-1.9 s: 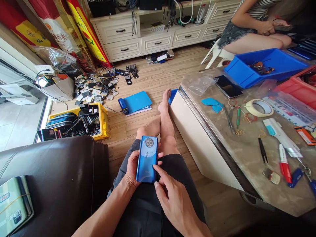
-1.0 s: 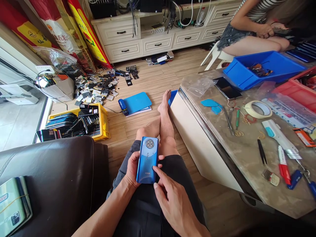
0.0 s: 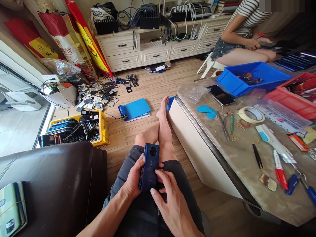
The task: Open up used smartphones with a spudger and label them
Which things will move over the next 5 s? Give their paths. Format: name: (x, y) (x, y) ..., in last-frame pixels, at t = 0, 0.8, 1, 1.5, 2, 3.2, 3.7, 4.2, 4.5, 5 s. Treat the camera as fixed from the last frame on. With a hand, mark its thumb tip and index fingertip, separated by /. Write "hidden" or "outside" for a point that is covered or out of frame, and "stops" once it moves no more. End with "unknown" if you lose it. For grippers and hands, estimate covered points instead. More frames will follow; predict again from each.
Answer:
blue smartphone: (150, 167) (165, 165) (167, 164) (169, 164) (168, 164) (165, 165) (154, 169) stops
left hand: (147, 157)/(155, 152) (170, 172)/(162, 161) (173, 175)/(166, 162) (176, 177)/(169, 163) (174, 176)/(167, 163) (172, 173)/(163, 164) (150, 160)/(156, 157) (145, 158)/(162, 156) stops
right hand: (157, 187)/(155, 171) (167, 181)/(160, 175) (170, 182)/(163, 178) (172, 182)/(164, 180) (171, 181)/(162, 181) (171, 182)/(162, 180) (157, 189)/(161, 169) (160, 187)/(162, 169) (162, 186)/(159, 172) (163, 186)/(159, 172)

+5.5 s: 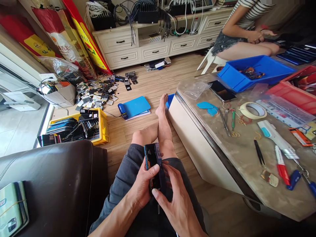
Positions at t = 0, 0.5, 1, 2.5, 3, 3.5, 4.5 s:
blue smartphone: (154, 168) (156, 170) (158, 172) (162, 184) (161, 182) (163, 184) (163, 187)
metal spudger: (224, 122) (224, 122) (224, 122) (224, 122) hidden hidden (194, 208)
black phone battery: hidden (156, 174) (158, 175) (160, 187) (160, 186) (162, 186) (161, 192)
left hand: (159, 165)/(158, 155) (157, 169)/(157, 162) (149, 156)/(162, 156) (171, 174)/(165, 167) (159, 168)/(162, 169) (154, 158)/(171, 164) (156, 162)/(174, 169)
right hand: (159, 185)/(162, 165) (176, 173)/(172, 168) (179, 175)/(174, 170) (230, 123)/(232, 123) unknown

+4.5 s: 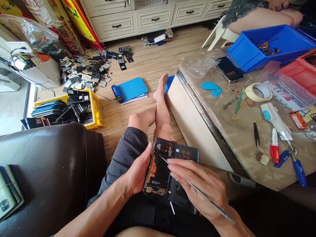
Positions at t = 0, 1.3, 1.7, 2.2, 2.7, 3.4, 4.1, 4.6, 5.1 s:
blue smartphone: (160, 168) (161, 186) (163, 184) (160, 189) (160, 187) (159, 190) (159, 182) (152, 158) (152, 159)
metal spudger: (195, 188) (172, 152) (172, 149) (165, 153) (170, 150) (169, 155) (162, 147) (147, 133) (144, 133)
black phone battery: (159, 172) (160, 190) (162, 188) (159, 192) (159, 190) (159, 193) (158, 185) (151, 165) (150, 166)
left hand: (153, 145)/(172, 151) (160, 160)/(173, 166) (160, 157)/(175, 167) (158, 154)/(171, 162) (157, 154)/(173, 164) (159, 154)/(172, 164) (156, 151)/(169, 155) (142, 144)/(148, 138) (140, 146)/(146, 138)
right hand: (176, 169)/(167, 166) (169, 141)/(174, 145) (168, 138)/(172, 143) (161, 140)/(164, 150) (165, 138)/(167, 150) (165, 141)/(166, 155) (171, 141)/(171, 144) (152, 175)/(152, 168) (152, 175)/(150, 170)

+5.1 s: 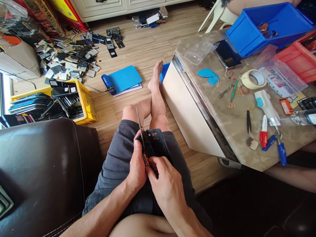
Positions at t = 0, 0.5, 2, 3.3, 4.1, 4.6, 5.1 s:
blue smartphone: (149, 151) (148, 152) (150, 163) (152, 176) (151, 153) (149, 158) (153, 170)
metal spudger: (140, 126) (141, 127) (152, 131) (159, 153) (146, 148) (142, 149) (167, 158)
black phone battery: (147, 159) (149, 162) (149, 164) (174, 183) (75, 71) outside hidden
left hand: (136, 139)/(142, 130) (136, 137)/(142, 129) (149, 143)/(153, 137) (154, 160)/(157, 147) (154, 159)/(156, 143) (150, 156)/(153, 141) (158, 130)/(156, 118)
right hand: (150, 166)/(147, 162) (154, 161)/(153, 156) (147, 166)/(156, 179) (179, 171)/(184, 189) unknown

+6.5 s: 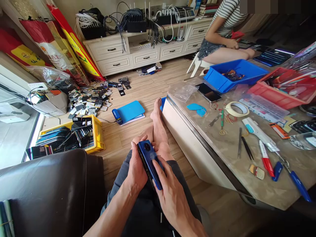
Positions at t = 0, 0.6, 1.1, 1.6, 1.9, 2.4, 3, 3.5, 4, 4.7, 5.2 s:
blue smartphone: (151, 165) (151, 172) (153, 173) (155, 177) (159, 176) (170, 189) (170, 190) (161, 171) (164, 162) (162, 169) (161, 166)
left hand: (134, 140)/(147, 137) (141, 142)/(150, 144) (153, 149)/(150, 142) (152, 150)/(155, 147) (155, 155)/(155, 163) (171, 164)/(167, 177) (172, 167)/(171, 181) (163, 160)/(163, 170) (167, 169)/(164, 189) (151, 154)/(159, 152) (159, 163)/(154, 147)
right hand: (158, 179)/(154, 159) (149, 200)/(152, 166) (162, 176)/(162, 190) (163, 188)/(166, 203) (170, 185)/(172, 196) (179, 163)/(180, 180) (176, 151)/(176, 169) (167, 163)/(162, 178) (171, 169)/(175, 193) (174, 177)/(176, 205) (166, 184)/(164, 169)

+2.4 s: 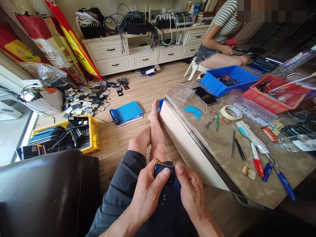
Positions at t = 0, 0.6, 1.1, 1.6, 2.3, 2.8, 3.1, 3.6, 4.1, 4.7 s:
blue smartphone: (166, 190) (166, 191) (158, 171) (161, 163) (159, 169) (157, 167) (158, 167) (157, 176) (163, 188) (167, 187)
left hand: (167, 164)/(163, 177) (168, 168)/(167, 182) (159, 161)/(159, 170) (163, 170)/(160, 189) (148, 155)/(155, 153) (156, 164)/(151, 148) (156, 166)/(152, 150) (153, 160)/(160, 159) (156, 164)/(154, 180) (165, 169)/(161, 178)
right hand: (175, 163)/(176, 181) (173, 152)/(172, 169) (163, 164)/(158, 179) (167, 169)/(171, 194) (170, 178)/(171, 205) (162, 185)/(160, 169) (164, 186)/(161, 169) (167, 180)/(167, 167) (170, 171)/(165, 178) (175, 169)/(169, 173)

